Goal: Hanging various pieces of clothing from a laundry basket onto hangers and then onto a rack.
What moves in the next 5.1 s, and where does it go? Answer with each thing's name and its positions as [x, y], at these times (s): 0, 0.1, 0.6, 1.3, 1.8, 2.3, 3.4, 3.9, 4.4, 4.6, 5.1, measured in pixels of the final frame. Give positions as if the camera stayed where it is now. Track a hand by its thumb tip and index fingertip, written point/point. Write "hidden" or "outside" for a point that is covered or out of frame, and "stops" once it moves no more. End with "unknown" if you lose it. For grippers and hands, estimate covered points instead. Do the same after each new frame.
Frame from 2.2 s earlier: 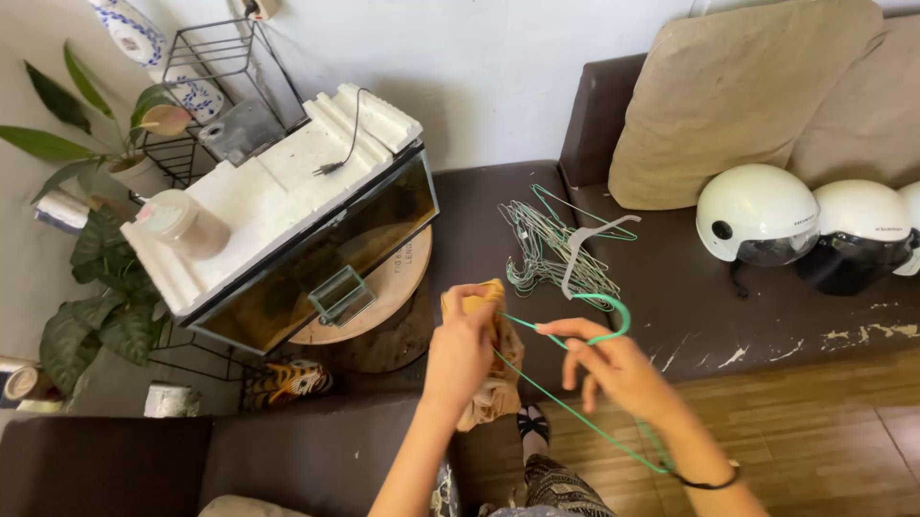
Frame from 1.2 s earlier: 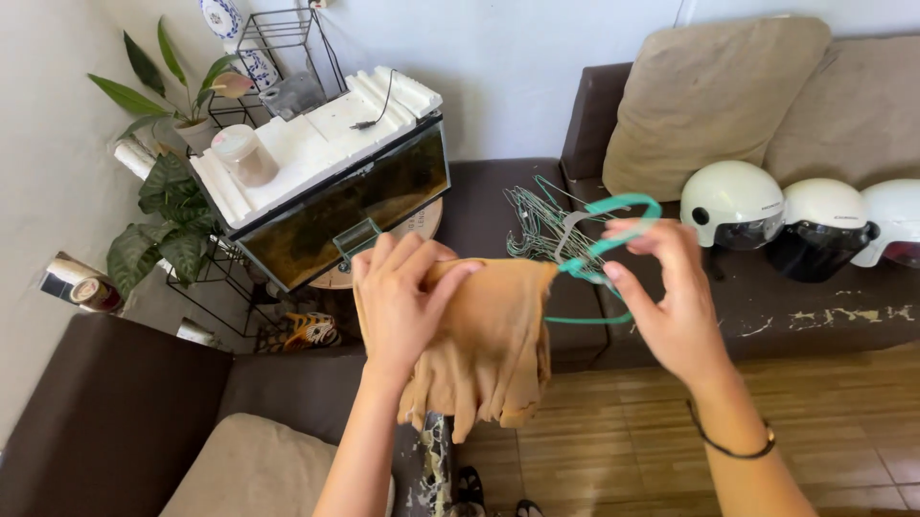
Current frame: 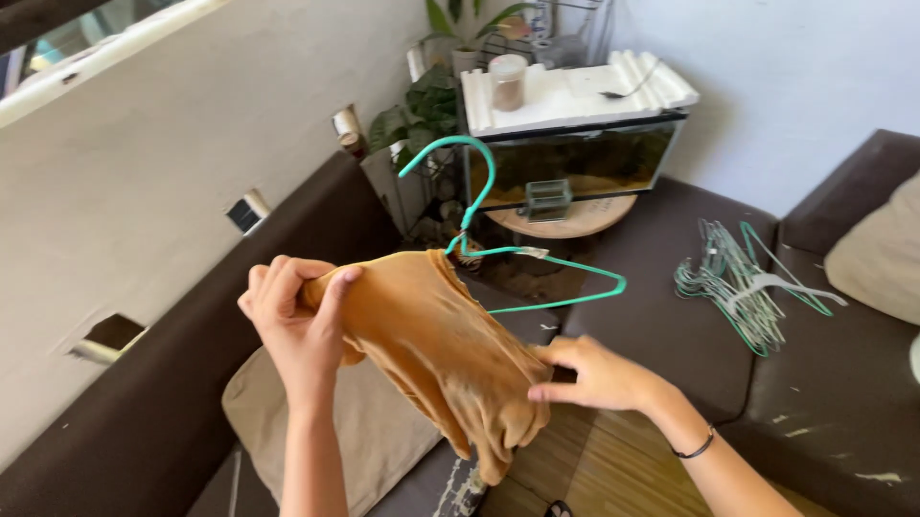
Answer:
orange T-shirt: [443, 352] [419, 355] [380, 362] [427, 340] [449, 345] [441, 347] [304, 456] [188, 511] [362, 400] stops
teal hanger with a tag: [467, 261] [409, 259] [347, 287] [332, 258] [410, 260] [401, 242] [181, 400] [141, 313] [386, 288] stops
left hand: [358, 270]/[337, 282] [289, 282]/[270, 297] [186, 319]/[167, 331] [203, 292]/[197, 313] [290, 329]/[287, 344] [185, 366]/[164, 346] outside outside [310, 372]/[298, 353] [327, 384]/[318, 369] [390, 364]/[388, 350]
right hand: [532, 404]/[518, 373] [509, 359]/[522, 335] [382, 318]/[378, 308] [493, 279]/[481, 269] [440, 284]/[436, 280] [418, 272]/[416, 263] [287, 426]/[300, 424] [226, 419]/[218, 424] [427, 281]/[436, 270] [454, 302]/[459, 295] [441, 340]/[435, 336]

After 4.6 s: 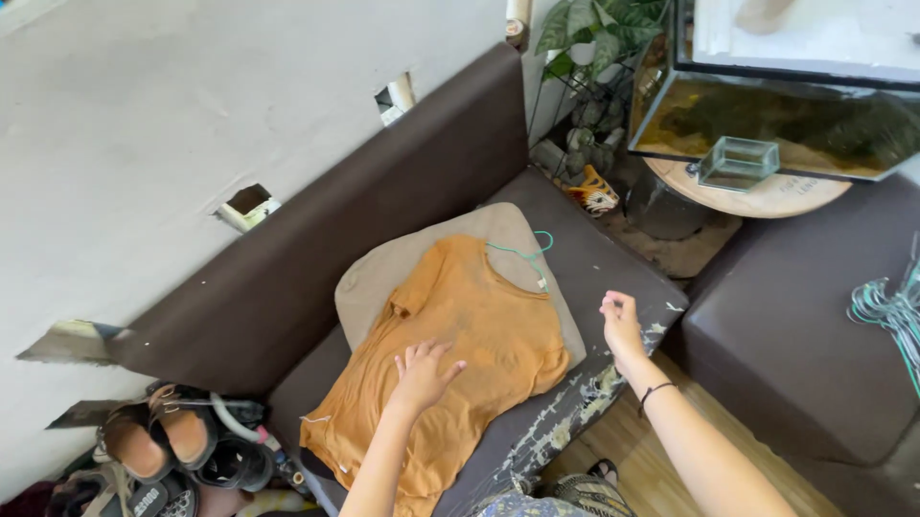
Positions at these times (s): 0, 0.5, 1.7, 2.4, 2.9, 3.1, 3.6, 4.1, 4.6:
left hand: [463, 366]/[450, 344] [536, 364]/[531, 345] outside outside outside outside outside outside outside
right hand: [605, 305]/[609, 296] [601, 354]/[590, 345] outside outside outside outside outside outside outside

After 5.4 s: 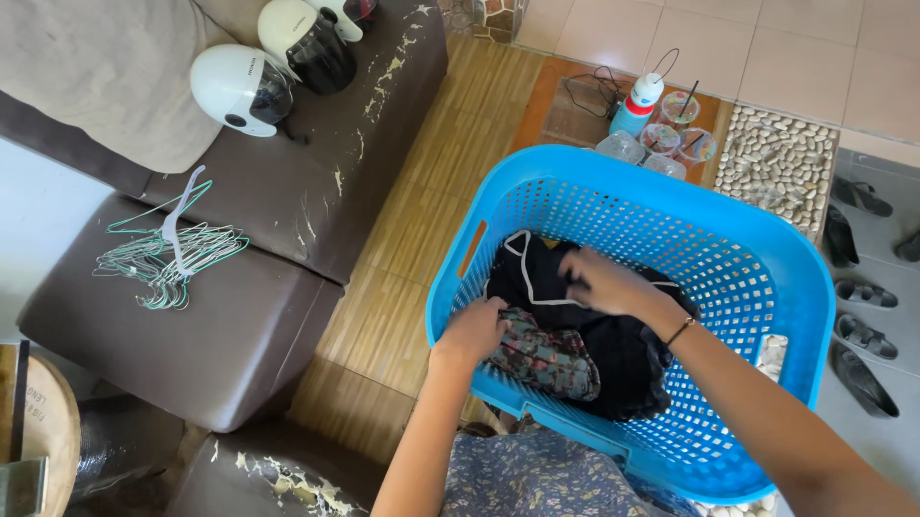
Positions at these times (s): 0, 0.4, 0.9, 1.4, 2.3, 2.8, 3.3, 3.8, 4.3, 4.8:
floral shorts: [543, 356] [544, 362] [561, 263] [632, 250] [531, 195] outside outside outside [31, 276] [150, 282]
black garment with white piping: [575, 287] [615, 299] stops
left hand: [506, 324]/[501, 306] [509, 317]/[495, 317] [531, 284]/[511, 251] [562, 273]/[548, 256] [496, 221]/[511, 205] [58, 167]/[73, 119] [82, 226]/[110, 203] [218, 243]/[239, 239] [346, 333]/[359, 281] [209, 242]/[202, 240]
right hand: [570, 299]/[564, 274] [565, 360]/[558, 348] [604, 238]/[581, 206] [588, 286]/[572, 234] [604, 238]/[590, 237] [395, 194]/[387, 136] [291, 198]/[290, 193] [303, 257]/[315, 224] [361, 278]/[356, 266] [307, 291]/[299, 272]

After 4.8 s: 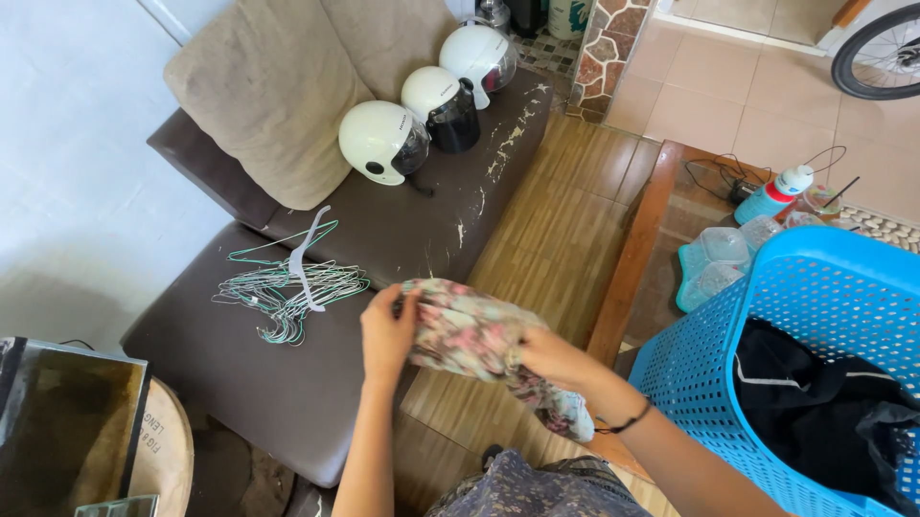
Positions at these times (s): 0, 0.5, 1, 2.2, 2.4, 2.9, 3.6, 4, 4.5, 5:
floral shorts: [482, 342] [483, 270] [486, 282] [441, 382] [454, 382] [490, 363] [688, 423] [595, 403] [521, 371] [444, 427]
left hand: [415, 292]/[404, 289] [412, 294]/[417, 289] [488, 336]/[462, 320] [451, 328]/[446, 264] [425, 337]/[425, 265] [459, 344]/[451, 265] [753, 419]/[717, 306] [571, 381]/[555, 336] [406, 418]/[380, 386] [371, 410]/[370, 333]
right hand: [495, 348]/[481, 328] [519, 295]/[526, 209] [489, 338]/[485, 247] [525, 352]/[504, 333] [516, 348]/[507, 334] [517, 367]/[496, 356] [716, 373]/[718, 301] [610, 367]/[608, 337] [598, 279]/[571, 263] [498, 374]/[460, 311]

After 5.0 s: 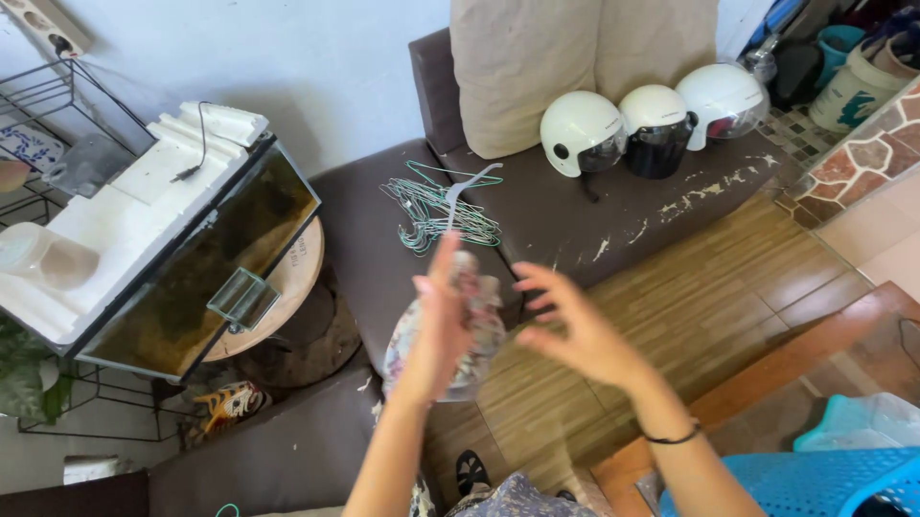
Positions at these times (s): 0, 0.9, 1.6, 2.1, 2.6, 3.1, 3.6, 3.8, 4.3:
floral shorts: [460, 333] [446, 313] [436, 303] [422, 313] [418, 315] [421, 290] [408, 253] [408, 248] [419, 249]
grey plastic hanger: [454, 192] [454, 192] [454, 192] [454, 192] [454, 192] [454, 192] [454, 192] [437, 159] [438, 134]
left hand: [421, 279]/[450, 235] [368, 306]/[397, 254] [362, 300]/[389, 247] [358, 295]/[368, 302] [355, 282]/[363, 259] [394, 288]/[384, 258] [399, 268]/[381, 248] [400, 263]/[386, 245] [415, 260]/[398, 245]
right hand: [523, 334]/[525, 267] [479, 277]/[477, 255] [484, 260]/[494, 259] [499, 252]/[507, 248] [476, 328]/[461, 307] [453, 283]/[450, 286] [466, 261]/[466, 260] [460, 262]/[468, 254] [460, 236]/[458, 235]

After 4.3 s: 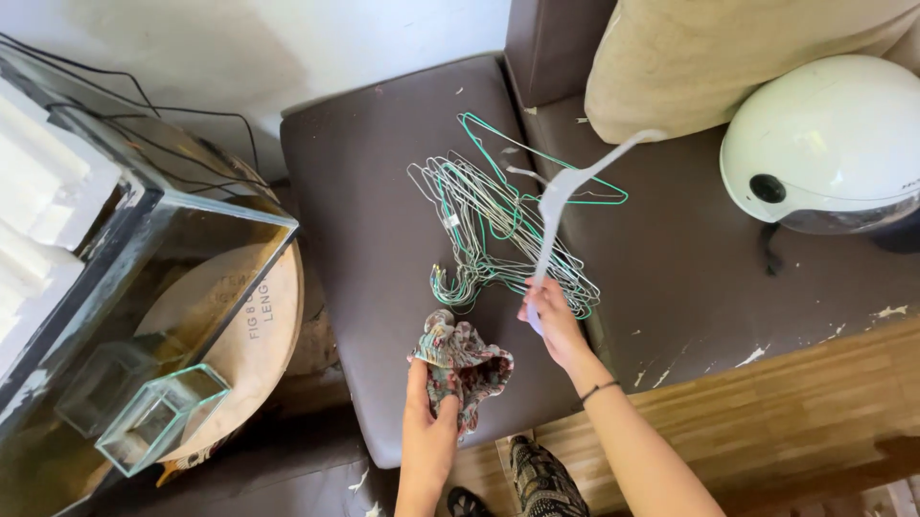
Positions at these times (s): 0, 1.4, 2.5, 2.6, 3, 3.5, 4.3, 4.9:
floral shorts: [463, 366] [462, 351] [457, 363] [459, 363] [463, 401] outside outside outside
grey plastic hanger: [558, 191] [647, 276] stops
grey wire hanger: hidden [553, 181] [545, 205] [554, 200] [657, 301] outside outside outside
green wire hanger: [532, 165] [532, 173] [527, 230] stops
left hand: [453, 398]/[422, 348] [454, 377]/[431, 329] [453, 394]/[425, 349] [453, 395]/[426, 351] [442, 445]/[416, 389] outside outside outside
right hand: [531, 292]/[527, 284] [537, 235]/[528, 216] [548, 205]/[544, 199] [547, 200]/[561, 187] [651, 279]/[652, 279] outside outside unknown

